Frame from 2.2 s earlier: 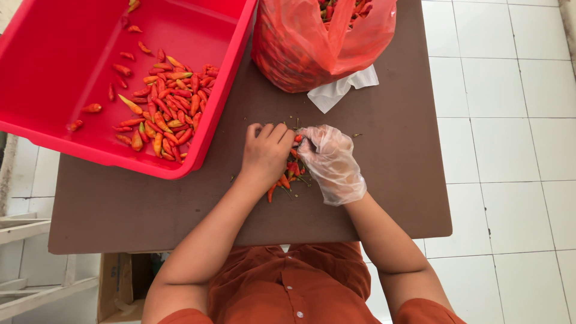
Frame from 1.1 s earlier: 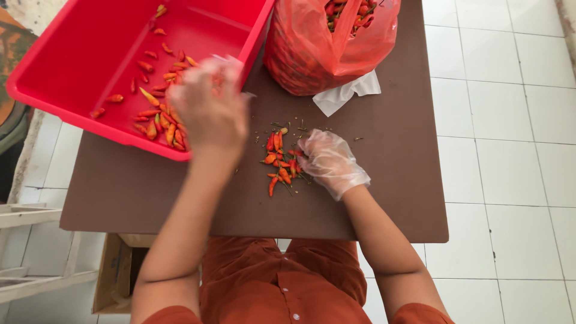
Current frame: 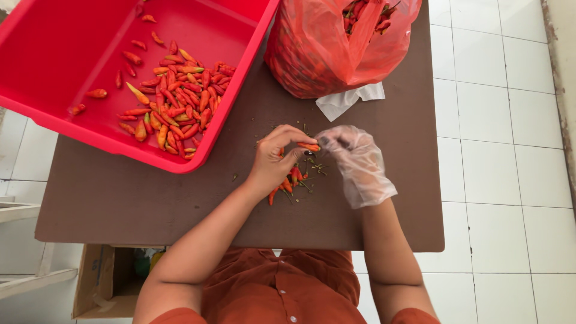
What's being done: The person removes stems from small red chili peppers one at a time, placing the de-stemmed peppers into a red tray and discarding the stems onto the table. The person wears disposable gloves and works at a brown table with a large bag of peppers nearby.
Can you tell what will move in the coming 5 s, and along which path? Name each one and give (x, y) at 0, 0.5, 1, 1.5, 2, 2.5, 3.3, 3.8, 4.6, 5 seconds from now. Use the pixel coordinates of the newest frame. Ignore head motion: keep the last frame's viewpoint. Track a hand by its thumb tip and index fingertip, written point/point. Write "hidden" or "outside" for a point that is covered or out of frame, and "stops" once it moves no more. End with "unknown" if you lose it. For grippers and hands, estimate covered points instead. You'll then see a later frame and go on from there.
slender orange chili pepper: (309, 147) (305, 142) (308, 142) (308, 141) (245, 109) (143, 58) hidden hidden hidden hidden
orange-red chili pepper: hidden hidden hidden hidden hidden (271, 147) (305, 135) (305, 139) (293, 142) hidden
left hand: (306, 150)/(311, 142) (306, 148)/(307, 138) (309, 147)/(312, 140) (308, 149)/(310, 138) (308, 161)/(318, 157) (168, 74)/(135, 46) (281, 136)/(293, 110) (300, 144)/(303, 138) (288, 141)/(287, 134) (229, 97)/(206, 57)
right hand: (323, 139)/(322, 137) (318, 148)/(317, 138) (327, 142)/(323, 140) (328, 140)/(322, 140) (325, 150)/(326, 153) (301, 150)/(300, 146) (311, 143)/(307, 129) (312, 142)/(314, 136) (315, 146)/(307, 135) (290, 149)/(285, 145)

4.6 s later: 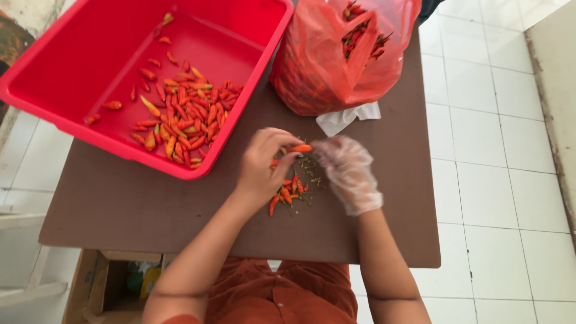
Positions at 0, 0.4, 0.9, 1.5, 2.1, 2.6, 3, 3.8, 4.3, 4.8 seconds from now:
left hand: (295, 147)/(295, 140) (243, 104)/(225, 66) (298, 154)/(302, 135) (300, 154)/(302, 142) (293, 150)/(301, 136) (296, 154)/(303, 140) (298, 150)/(302, 138) (295, 148)/(301, 143) (294, 147)/(298, 145) (296, 148)/(303, 151)
right hand: (319, 154)/(312, 144) (295, 157)/(290, 153) (311, 148)/(308, 143) (312, 150)/(311, 142) (319, 147)/(318, 138) (313, 154)/(308, 142) (307, 151)/(308, 142) (322, 148)/(317, 137) (311, 155)/(308, 147) (327, 141)/(323, 141)

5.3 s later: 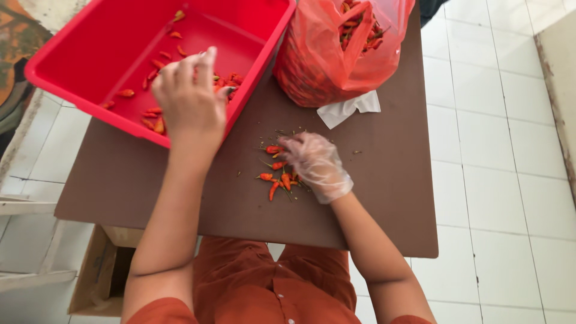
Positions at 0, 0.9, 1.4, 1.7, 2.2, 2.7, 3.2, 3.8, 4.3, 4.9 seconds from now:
red chili pepper: (273, 149) (305, 146) (301, 144) (303, 145) (305, 148) (301, 145) (309, 151) (285, 130) hidden hidden
plump red chili pepper: hidden hidden hidden hidden hidden hidden hidden (276, 163) (276, 163) (308, 138)
left hand: (230, 87)/(216, 52) (301, 146)/(304, 139) (300, 145)/(303, 135) (299, 146)/(302, 137) (301, 148)/(305, 139) (299, 147)/(302, 138) (305, 149)/(307, 144) (287, 130)/(284, 122) (268, 103)/(263, 76) (307, 154)/(303, 137)
right hand: (289, 153)/(283, 142) (311, 140)/(311, 142) (314, 144)/(309, 132) (313, 145)/(309, 133) (315, 144)/(314, 139) (315, 144)/(309, 144) (315, 147)/(313, 147) (301, 139)/(298, 133) (281, 155)/(277, 144) (319, 132)/(322, 134)

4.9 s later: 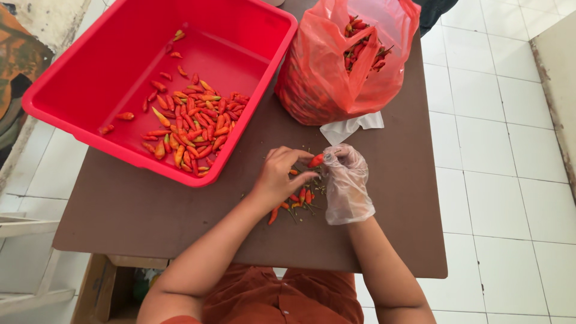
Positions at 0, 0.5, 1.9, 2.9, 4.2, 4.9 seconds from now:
left hand: (314, 174)/(310, 158) (306, 165)/(307, 152) (302, 161)/(306, 153) (306, 164)/(310, 154) (308, 163)/(308, 154) (302, 167)/(309, 165)

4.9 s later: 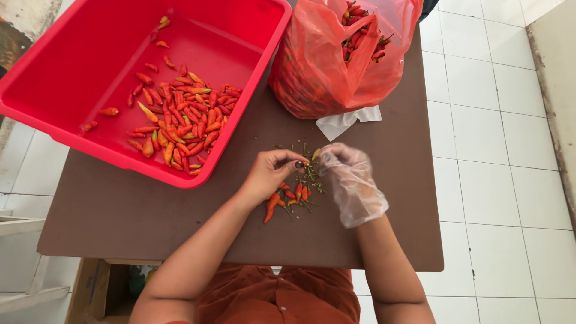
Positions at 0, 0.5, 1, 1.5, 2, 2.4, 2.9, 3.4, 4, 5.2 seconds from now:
small orange chili pepper: (304, 164) (304, 160) (307, 159) (307, 157) (305, 157) (305, 154) (280, 134) hidden hidden hidden
plump orange-red chili pepper: hidden hidden hidden hidden (284, 184) (284, 184) (284, 184) (288, 166) (307, 162) (299, 156)
left hand: (298, 163)/(305, 160) (301, 161)/(303, 157) (301, 161)/(304, 154) (300, 163)/(306, 153) (300, 160)/(304, 154) (299, 156)/(303, 154) (273, 138)/(274, 133) (279, 132)/(278, 106) (303, 166)/(306, 158) (295, 159)/(297, 152)
right hand: (319, 155)/(317, 156) (311, 162)/(308, 154) (317, 159)/(315, 156) (315, 162)/(312, 159) (325, 155)/(321, 155) (319, 159)/(319, 149) (308, 165)/(305, 158) (287, 166)/(286, 159) (318, 151)/(317, 154) (309, 156)/(308, 151)

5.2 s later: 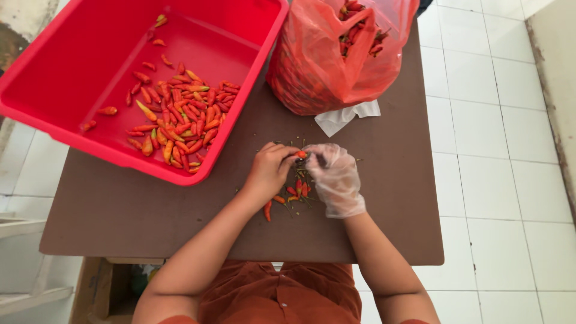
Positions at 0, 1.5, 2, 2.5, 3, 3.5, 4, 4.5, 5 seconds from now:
plump orange-red chili pepper: (301, 155) (298, 150) (270, 124) hidden hidden hidden hidden hidden hidden
tapered red chili pepper: (299, 186) (299, 186) (299, 186) (299, 187) (304, 157) (307, 160) (296, 144) hidden hidden
left hand: (296, 158)/(298, 150) (296, 155)/(297, 146) (268, 126)/(259, 112) (288, 141)/(293, 125) (303, 163)/(302, 155) (302, 164)/(304, 154) (290, 149)/(291, 138) (266, 125)/(263, 102) (285, 149)/(289, 138)
right hand: (310, 155)/(309, 149) (320, 158)/(316, 154) (311, 188)/(300, 179) (306, 181)/(302, 182) (317, 157)/(317, 153) (318, 155)/(315, 158) (314, 180)/(307, 171) (310, 190)/(304, 183) (333, 146)/(327, 147)

